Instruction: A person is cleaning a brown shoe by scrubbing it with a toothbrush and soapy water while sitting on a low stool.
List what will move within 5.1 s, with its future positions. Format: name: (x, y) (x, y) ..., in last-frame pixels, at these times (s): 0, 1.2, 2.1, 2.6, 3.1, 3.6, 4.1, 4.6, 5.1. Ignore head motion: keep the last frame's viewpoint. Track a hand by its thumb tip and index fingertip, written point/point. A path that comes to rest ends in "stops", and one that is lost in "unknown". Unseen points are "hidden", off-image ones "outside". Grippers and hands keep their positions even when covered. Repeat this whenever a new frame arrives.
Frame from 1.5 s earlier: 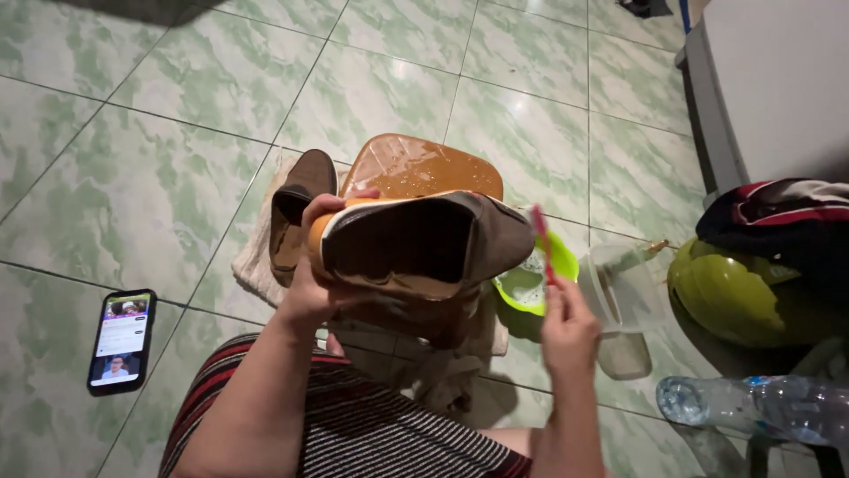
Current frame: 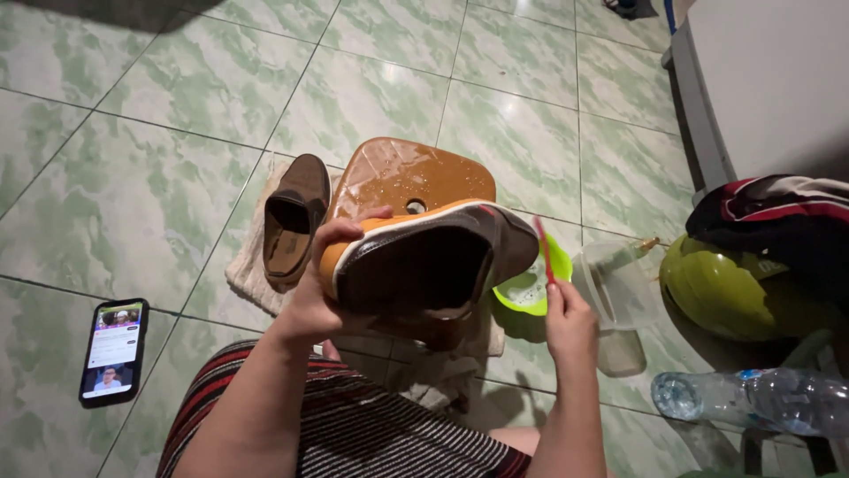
brown slip-on shoe with orange sole: (430, 258) (401, 231) (397, 216) (399, 211) (402, 219) (404, 220) (405, 218) (406, 221) (402, 226)
red toothbrush: (545, 258) (519, 251) (501, 254) (459, 261) (534, 243) (492, 252) (489, 249) (531, 245) (510, 254)
left hand: (393, 328)/(367, 237) (340, 254)/(328, 221) (335, 228)/(336, 232) (344, 230)/(345, 226) (355, 234)/(338, 213) (361, 240)/(335, 213) (367, 239)/(332, 207) (363, 237)/(333, 205) (360, 244)/(333, 212)
right hand: (553, 285)/(549, 276) (529, 287)/(522, 271) (494, 293)/(491, 277) (476, 296)/(476, 280) (528, 282)/(522, 275) (501, 292)/(496, 283) (493, 290)/(491, 281) (520, 282)/(516, 277) (510, 290)/(503, 289)

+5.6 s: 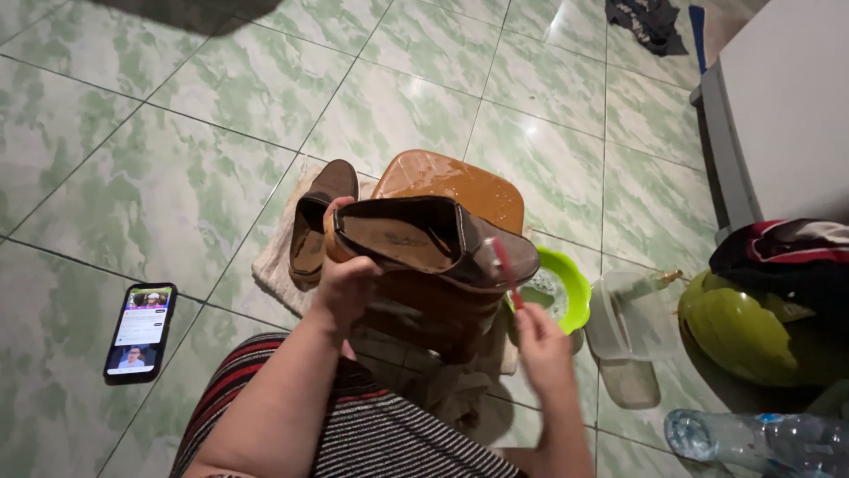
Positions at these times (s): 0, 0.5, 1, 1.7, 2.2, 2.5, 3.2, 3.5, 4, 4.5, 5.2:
brown slip-on shoe with orange sole: (431, 243) (442, 260) (454, 275) (443, 239) (442, 236) (445, 234) (446, 232) (445, 240) (447, 240) (444, 240) (448, 248)
red toothbrush: (508, 276) (565, 275) (553, 272) (529, 318) (575, 269) (519, 264) (517, 276) (545, 278) (532, 281) (575, 282) (569, 280)
left hand: (380, 267)/(353, 204) (389, 296)/(371, 212) (403, 315)/(393, 229) (403, 255)/(355, 205) (379, 231)/(348, 217) (382, 236)/(351, 223) (377, 235)/(346, 223) (383, 241)/(351, 225) (385, 240)/(354, 220) (372, 233)/(344, 219) (388, 253)/(378, 222)
right hand: (523, 316)/(518, 308) (570, 317)/(572, 302) (564, 313)/(562, 294) (549, 332)/(548, 319) (582, 320)/(589, 294) (527, 318)/(524, 285) (547, 328)/(547, 294) (546, 326)/(556, 296) (545, 324)/(550, 294) (573, 325)/(583, 301) (565, 331)/(573, 300)

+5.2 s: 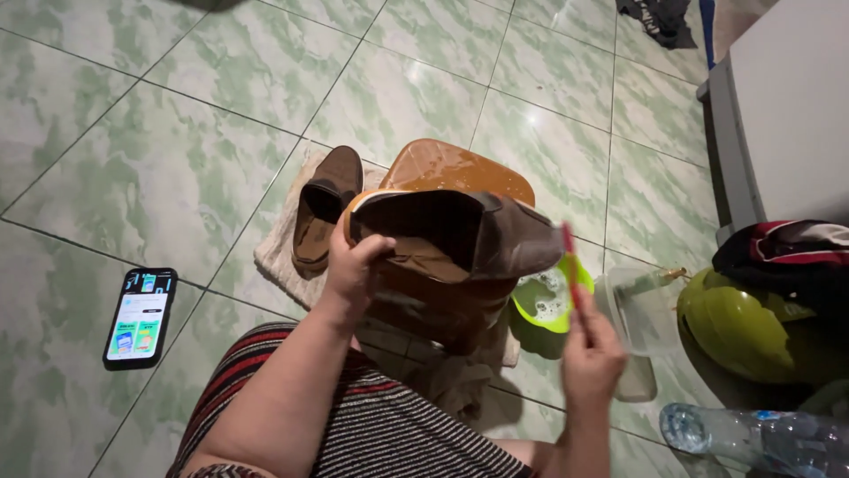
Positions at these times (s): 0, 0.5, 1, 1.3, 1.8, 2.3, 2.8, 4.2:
red toothbrush: (573, 270) (551, 268) (578, 270) (573, 273) (566, 267) (557, 261) (555, 261) (492, 265)
left hand: (391, 239)/(381, 207) (404, 247)/(389, 209) (405, 246)/(389, 206) (399, 243)/(388, 209) (402, 253)/(397, 219) (408, 247)/(392, 206) (384, 229)/(357, 189) (372, 227)/(355, 192)
right hand: (567, 320)/(577, 290) (555, 311)/(565, 283) (578, 305)/(587, 283) (570, 303)/(579, 282) (558, 314)/(569, 287) (561, 304)/(570, 281) (551, 294)/(557, 276) (496, 316)/(505, 285)

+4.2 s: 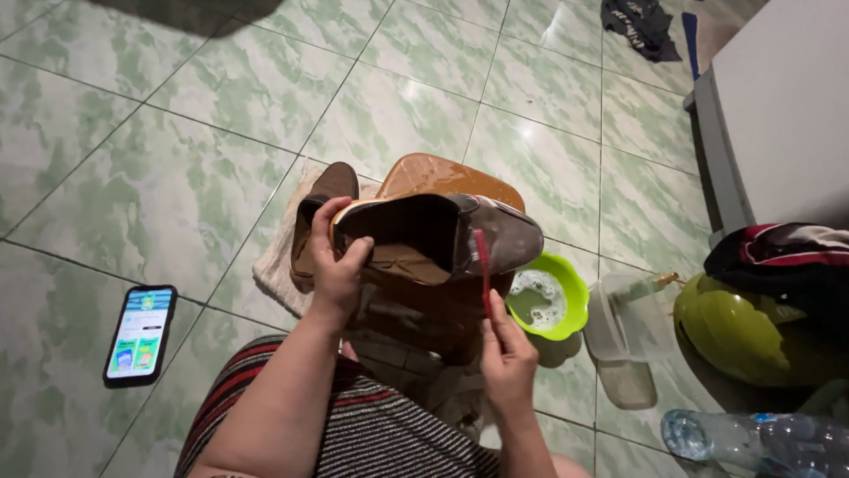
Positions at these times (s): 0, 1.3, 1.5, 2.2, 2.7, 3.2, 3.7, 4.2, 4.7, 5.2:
brown slip-on shoe with orange sole: (438, 238) (461, 256) (465, 260) (473, 263) (480, 268) (470, 250) (469, 241) (458, 227) (457, 228) (455, 220)
red toothbrush: (486, 272) (567, 270) (484, 280) (543, 274) (514, 278) (500, 267) (541, 263) (517, 264) (514, 265) (500, 257)
left hand: (368, 238)/(351, 204) (399, 262)/(387, 224) (402, 266)/(391, 228) (411, 275)/(407, 236) (419, 282)/(420, 246) (409, 262)/(393, 222) (410, 261)/(392, 209) (429, 282)/(390, 213) (425, 267)/(392, 217) (397, 244)/(391, 218)
right hand: (491, 323)/(499, 292) (556, 319)/(566, 291) (517, 340)/(518, 303) (547, 329)/(556, 298) (534, 339)/(541, 300) (509, 321)/(516, 294) (536, 302)/(545, 278) (512, 305)/(523, 281) (496, 307)/(509, 284) (492, 306)/(501, 282)

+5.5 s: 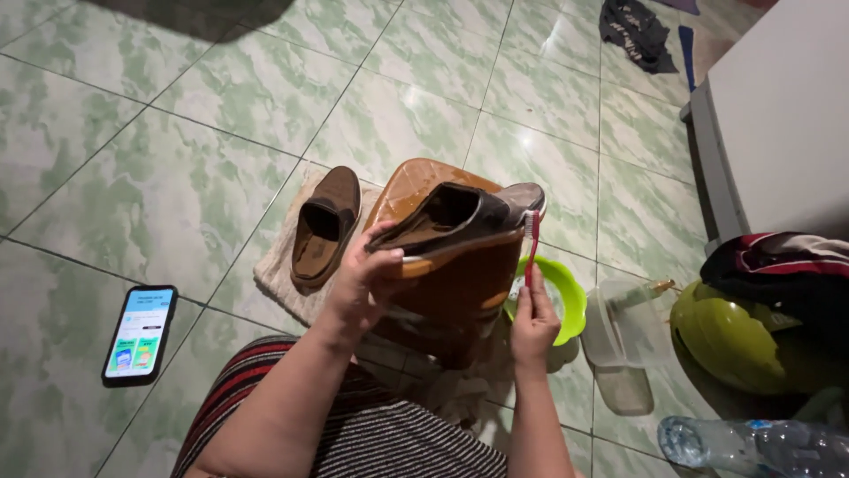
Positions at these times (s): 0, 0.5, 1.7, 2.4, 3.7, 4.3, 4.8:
brown slip-on shoe with orange sole: (459, 224) (459, 230) (479, 247) (472, 251) (452, 236) (439, 244) (447, 229)
red toothbrush: (532, 251) (478, 269) (527, 250) (517, 259) (564, 249) (546, 283) (515, 266)
left hand: (399, 250)/(394, 223) (397, 247)/(405, 222) (393, 285)/(416, 232) (397, 271)/(402, 226) (386, 276)/(376, 206) (358, 222)/(361, 211) (361, 219)/(365, 214)
right hand: (520, 290)/(531, 268) (477, 319)/(481, 292) (557, 307)/(548, 269) (545, 313)/(542, 279) (556, 288)/(560, 265) (526, 320)/(545, 303) (513, 306)/(516, 282)

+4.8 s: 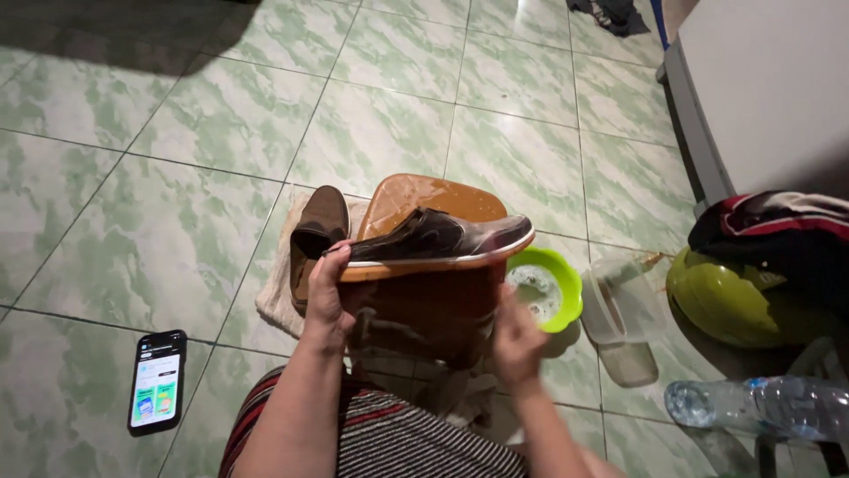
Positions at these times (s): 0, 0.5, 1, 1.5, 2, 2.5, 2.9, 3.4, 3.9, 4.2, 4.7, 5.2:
brown slip-on shoe with orange sole: (431, 244) (434, 246) (436, 244) (436, 249) (435, 256) (441, 257) (449, 258) (449, 257) (453, 261) (457, 265) (464, 275) (468, 279)
red toothbrush: (501, 270) (433, 284) (541, 258) (517, 264) (500, 279) (547, 266) (522, 265) (533, 263) (515, 268) (558, 265) (504, 274) (557, 267)
left hand: (346, 249)/(350, 241) (355, 258)/(357, 243) (354, 254)/(357, 243) (373, 268)/(359, 235) (365, 282)/(364, 243) (373, 283)/(355, 232) (383, 280)/(367, 237) (381, 271)/(367, 239) (384, 276)/(372, 240) (385, 281)/(377, 244) (395, 290)/(386, 256) (390, 301)/(394, 264)
right hand: (505, 308)/(505, 286) (474, 324)/(466, 296) (530, 291)/(536, 273) (524, 308)/(530, 285) (527, 328)/(522, 293) (552, 307)/(556, 282) (535, 307)/(535, 282) (541, 310)/(542, 285) (536, 309)/(539, 282) (552, 310)/(559, 286) (533, 321)/(532, 289) (558, 311)/(562, 286)

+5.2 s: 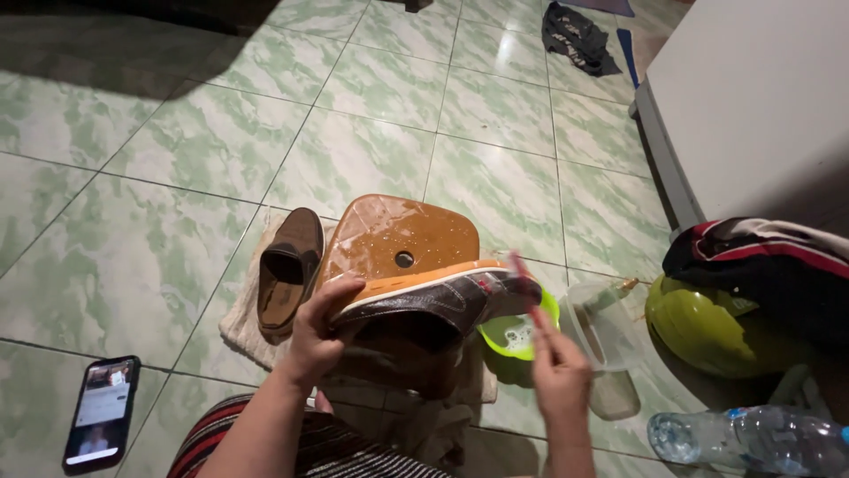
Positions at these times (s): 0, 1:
brown slip-on shoe with orange sole: (436, 303) (423, 285)
left hand: (354, 325)/(359, 286) (348, 298)/(340, 262)

